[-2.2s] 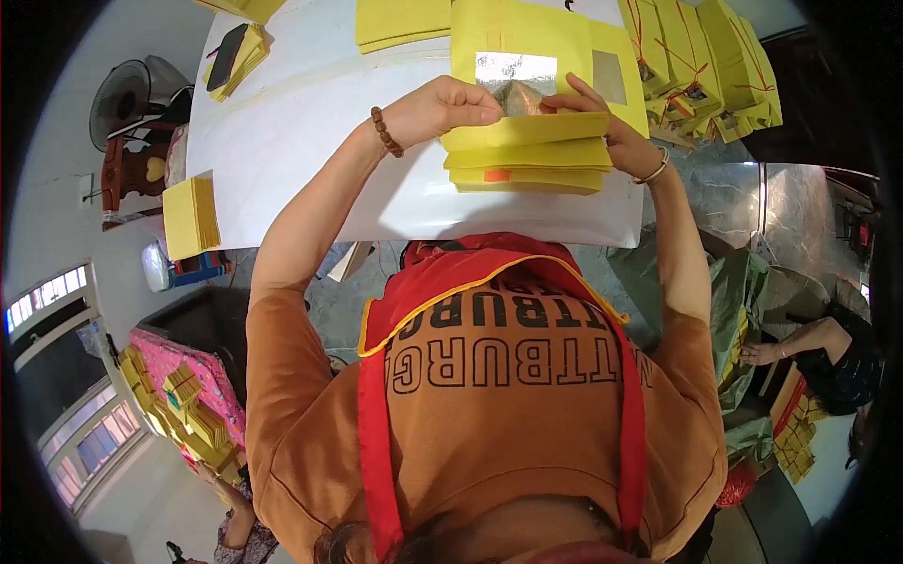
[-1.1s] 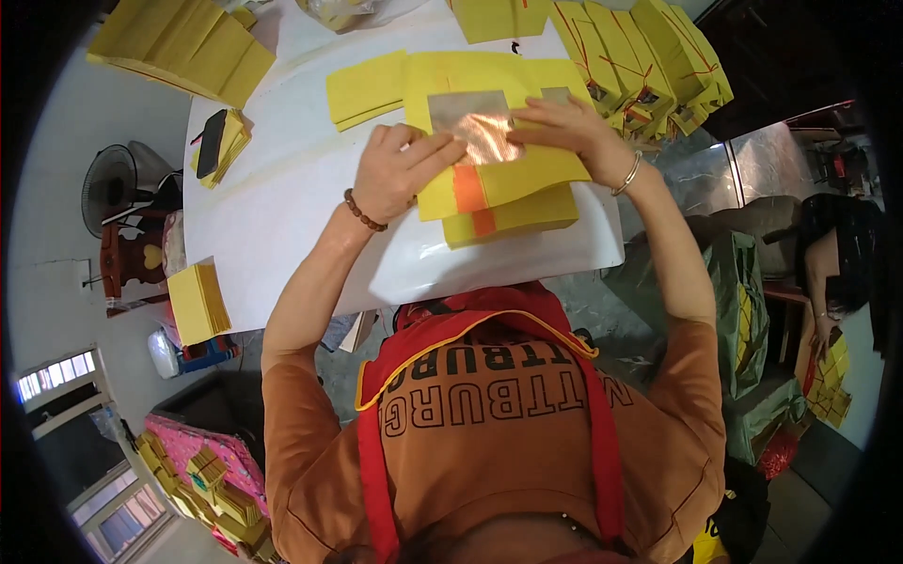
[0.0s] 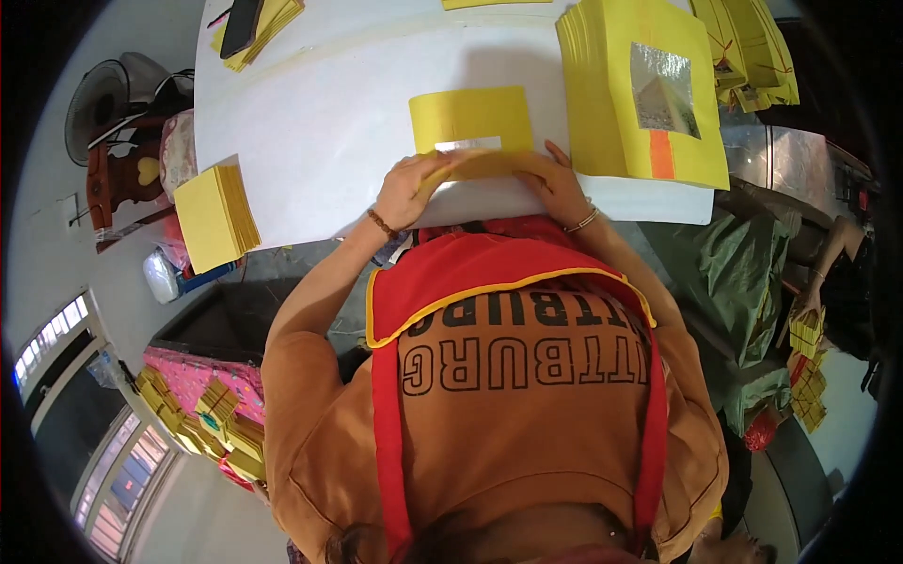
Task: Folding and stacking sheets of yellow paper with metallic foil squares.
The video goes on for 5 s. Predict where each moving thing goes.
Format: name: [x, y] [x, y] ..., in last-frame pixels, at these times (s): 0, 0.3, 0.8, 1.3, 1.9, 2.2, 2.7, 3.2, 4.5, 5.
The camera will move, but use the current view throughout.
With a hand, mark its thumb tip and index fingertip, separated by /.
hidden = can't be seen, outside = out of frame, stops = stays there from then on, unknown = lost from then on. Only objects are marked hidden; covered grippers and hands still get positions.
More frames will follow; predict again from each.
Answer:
folded batch of yellow foil paper: [473, 138] [476, 126] [466, 128] [469, 130] [476, 126] [474, 122] [471, 107] [474, 127] outside outside
left hand: [446, 175]/[447, 163] [438, 146]/[435, 139] [428, 136]/[420, 124] [427, 133]/[402, 100] [496, 154]/[502, 118] [493, 159]/[498, 125] [466, 146]/[462, 102] [478, 185]/[478, 129] outside [480, 11]/outside
right hand: [521, 180]/[513, 160] [518, 153]/[542, 116] [515, 150]/[516, 134] [515, 146]/[519, 134] [513, 145]/[516, 133] [495, 146]/[504, 116] [462, 148]/[474, 104] [474, 144]/[490, 98] [467, 27]/[492, 14] [472, 27]/[494, 12]

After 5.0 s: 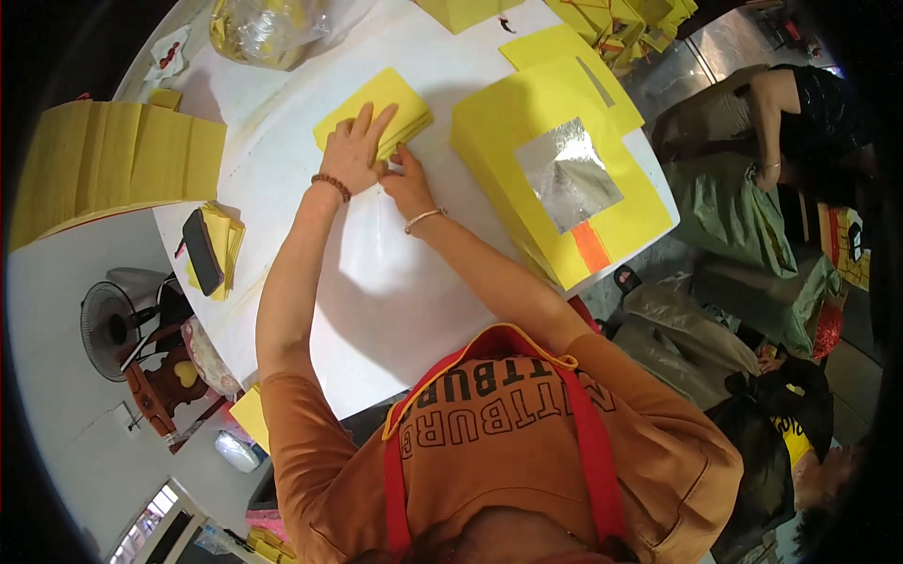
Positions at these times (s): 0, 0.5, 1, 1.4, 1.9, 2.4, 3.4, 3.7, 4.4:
left hand: [379, 159]/[391, 107] [383, 154]/[394, 112] [377, 145]/[386, 105] [371, 123]/[380, 81] [589, 264]/[588, 203] [577, 247]/[567, 232] [554, 240]/[543, 238] [558, 242]/[546, 241] [549, 238]/[545, 241]
right hand: [381, 179]/[391, 147] [379, 187]/[406, 142] [402, 349]/[370, 314] [599, 194]/[571, 163] [590, 194]/[568, 176] [592, 201]/[564, 178] [619, 168]/[598, 186] [616, 157]/[594, 182] [629, 166]/[597, 187]

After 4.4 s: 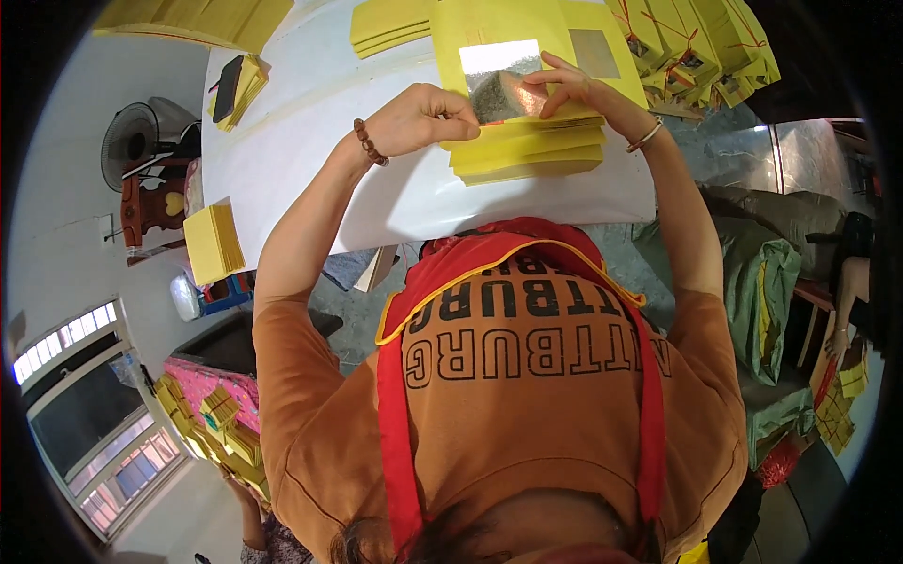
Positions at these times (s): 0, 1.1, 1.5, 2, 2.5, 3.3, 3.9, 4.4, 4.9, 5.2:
folded batch of yellow foil paper: [511, 78] [508, 73] [509, 72] [508, 72] [406, 96] [384, 165] stops
left hand: [470, 132]/[470, 138] [467, 130]/[470, 135] [471, 126]/[473, 133] [473, 141]/[486, 97] [365, 144]/[375, 117] [365, 190]/[362, 189] [365, 179]/[354, 162] [362, 170]/[338, 147] [394, 174]/[386, 137] [412, 191]/[407, 150]
right hand: [571, 89]/[551, 120] [569, 154]/[537, 111] [594, 132]/[539, 102] [563, 126]/[540, 111] [484, 111]/[445, 90] [423, 191]/[422, 178] [421, 176]/[426, 150] stops

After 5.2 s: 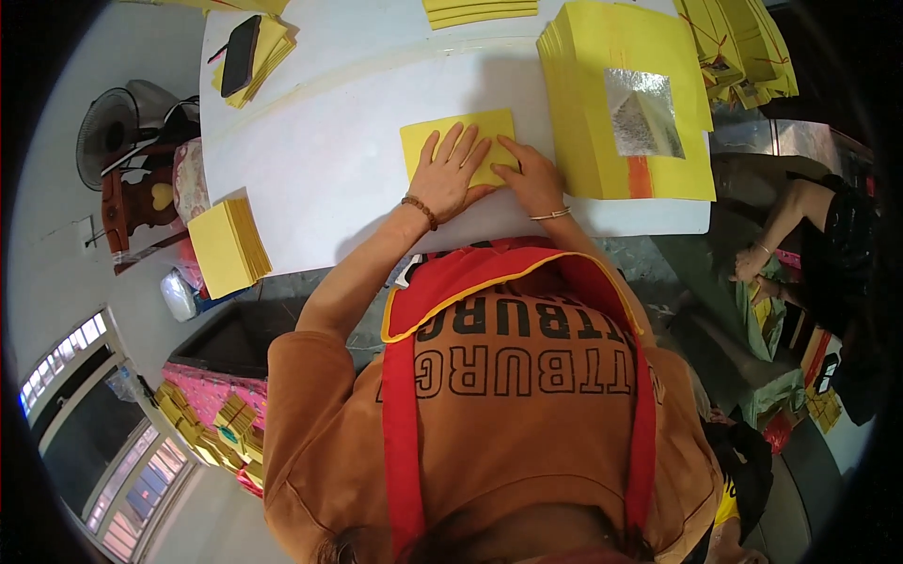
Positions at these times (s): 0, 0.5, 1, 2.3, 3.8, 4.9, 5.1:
folded batch of yellow foil paper: [459, 151] [457, 150] [461, 155] hidden outside [680, 41] [680, 41]
pile of folded yellow paper: [481, 17] [481, 17] [481, 17] outside outside outside outside
left hand: [487, 186]/[486, 141] [459, 165]/[461, 125] [462, 174]/[464, 133] outside outside outside outside
right hand: [496, 171]/[501, 143] [460, 213]/[456, 170] [461, 203]/[456, 173] [504, 162]/[515, 126] [481, 176]/[489, 143] [608, 282]/[587, 265] [693, 291]/[666, 279]

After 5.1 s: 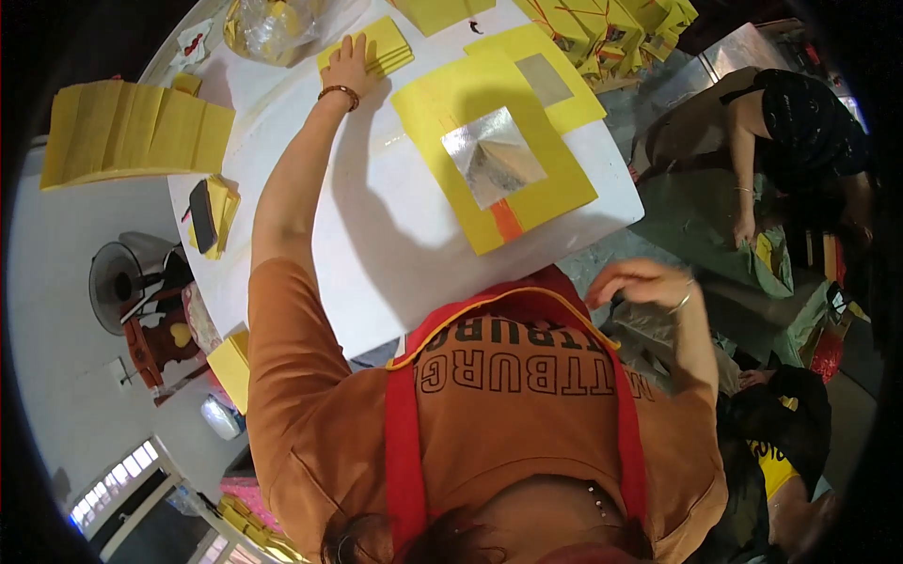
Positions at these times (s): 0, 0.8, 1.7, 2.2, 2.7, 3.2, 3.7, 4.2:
folded batch of yellow foil paper: [494, 157] [494, 157] [497, 152] [498, 152] [496, 151] [497, 151] [495, 143] [415, 199]
left hand: [372, 69]/[364, 36] [504, 228]/[508, 173] [488, 220]/[481, 214] [475, 208]/[470, 208] [473, 209]/[473, 211] [471, 203]/[471, 209] [474, 207]/[479, 163] [382, 246]/[386, 218]
right hand: [616, 292]/[592, 290] [529, 176]/[507, 161] [528, 171]/[508, 162] [558, 135]/[534, 163] [564, 138]/[537, 164] [568, 152]/[528, 155] [553, 150]/[521, 143] [480, 179]/[440, 174]

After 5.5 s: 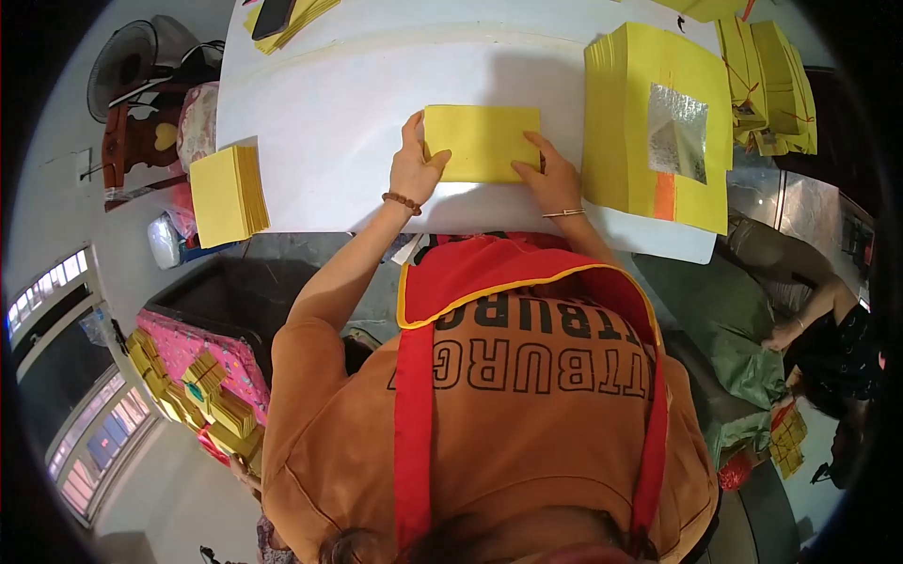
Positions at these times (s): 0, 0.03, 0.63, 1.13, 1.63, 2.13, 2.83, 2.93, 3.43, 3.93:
folded batch of yellow foil paper: [483, 144] [482, 144] [480, 142] [479, 140] [477, 140] [493, 53] outside outside outside outside
left hand: [445, 154]/[419, 118] [445, 153]/[417, 116] [498, 169]/[506, 123] [489, 177]/[500, 139] [467, 185]/[487, 147] [455, 73]/[482, 39] outside outside outside outside
right hand: [516, 165]/[530, 134] [516, 166]/[528, 134] [511, 165]/[523, 133] [486, 169]/[489, 131] [488, 166]/[497, 131] [528, 174]/[547, 140] [501, 186]/[512, 151] [501, 188]/[512, 152] [499, 186]/[510, 148] [649, 311]/[638, 298]

